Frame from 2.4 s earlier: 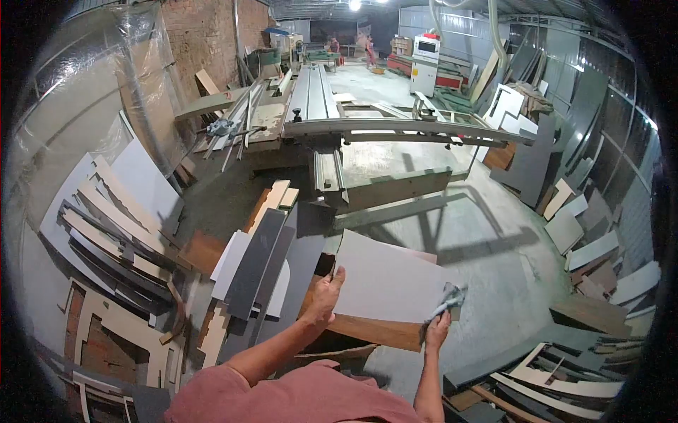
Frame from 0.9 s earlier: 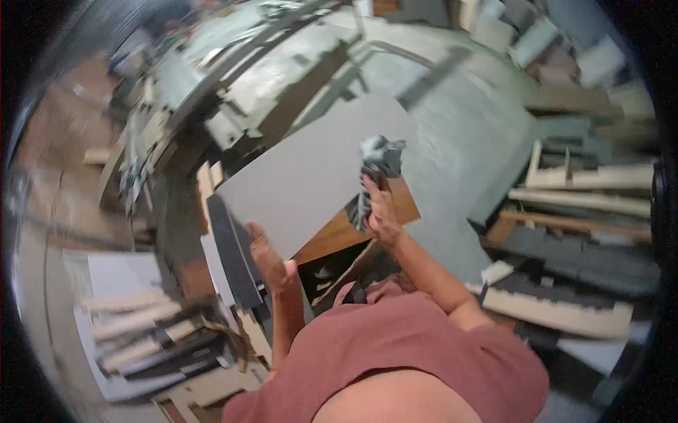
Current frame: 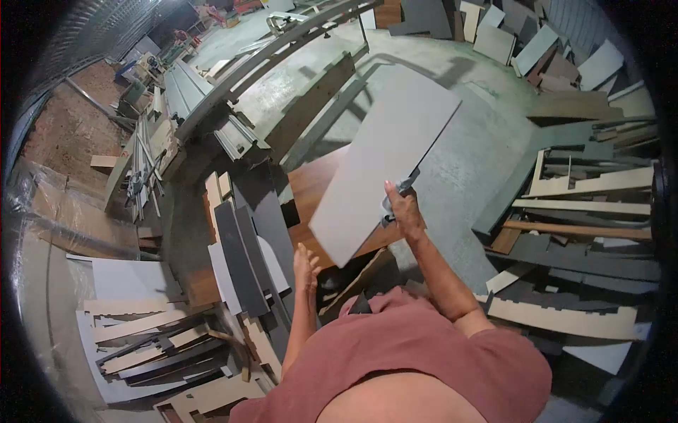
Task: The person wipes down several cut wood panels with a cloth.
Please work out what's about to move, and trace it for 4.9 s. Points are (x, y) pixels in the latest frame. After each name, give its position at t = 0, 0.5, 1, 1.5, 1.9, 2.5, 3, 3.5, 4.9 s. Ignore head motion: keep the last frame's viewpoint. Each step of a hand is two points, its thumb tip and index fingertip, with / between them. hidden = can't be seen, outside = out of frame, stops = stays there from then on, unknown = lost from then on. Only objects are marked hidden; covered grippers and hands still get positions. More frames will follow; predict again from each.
white rectangular panel: (383, 161) (325, 205) (311, 230) (291, 274) (233, 257) (227, 260) (226, 265) (226, 256) (226, 256)
gray-blue cloth: (398, 199) (322, 208) (340, 177) (415, 263) (419, 252) (424, 268) (429, 274) (433, 281) (432, 353)
left hand: (301, 242)/(303, 240) (271, 222)/(296, 208) (244, 252)/(257, 236) (238, 317)/(244, 301) (234, 302)/(235, 291) (236, 286)/(244, 277) (231, 292)/(241, 283) (225, 278)/(220, 284) (333, 273)/(324, 261)
right hand: (387, 184)/(387, 192) (337, 250)/(329, 233) (345, 205)/(355, 182) (417, 252)/(422, 259) (420, 250)/(426, 256) (420, 254)/(428, 261) (426, 258)/(435, 263) (435, 267)/(444, 272) (431, 355)/(433, 360)

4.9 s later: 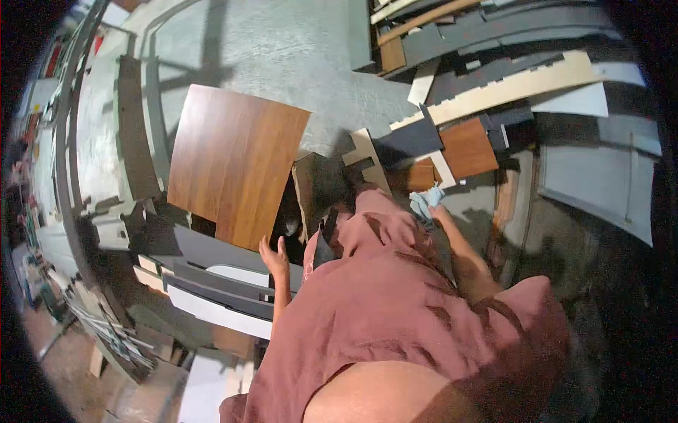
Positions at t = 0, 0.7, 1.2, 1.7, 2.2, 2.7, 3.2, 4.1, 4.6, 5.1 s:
gray-blue cloth: (426, 203) (443, 183) (434, 146) (418, 125) (368, 119) (341, 97) (359, 72) (194, 51) (162, 23) (156, 38)
narrow dark gray panel: hidden hidden hidden hidden (519, 116) (519, 116) (528, 155) (149, 55) (147, 11) (133, 26)
left hand: (280, 239)/(263, 237) (308, 154)/(303, 156) (327, 73)/(322, 78) (342, 3)/(337, 8) (454, 52)/(448, 55) (504, 152)/(500, 141) (528, 144)/(532, 149) (286, 69)/(273, 89) (187, 11)/(182, 35) (179, 15)/(175, 33)
right hand: (426, 206)/(432, 207) (446, 187)/(447, 190) (431, 152)/(438, 158) (408, 131)/(411, 146) (356, 117)/(353, 120) (334, 80)/(327, 85) (352, 63)/(343, 63) (263, 17)/(234, 27) (154, 21)/(154, 27) (145, 37)/(142, 46)

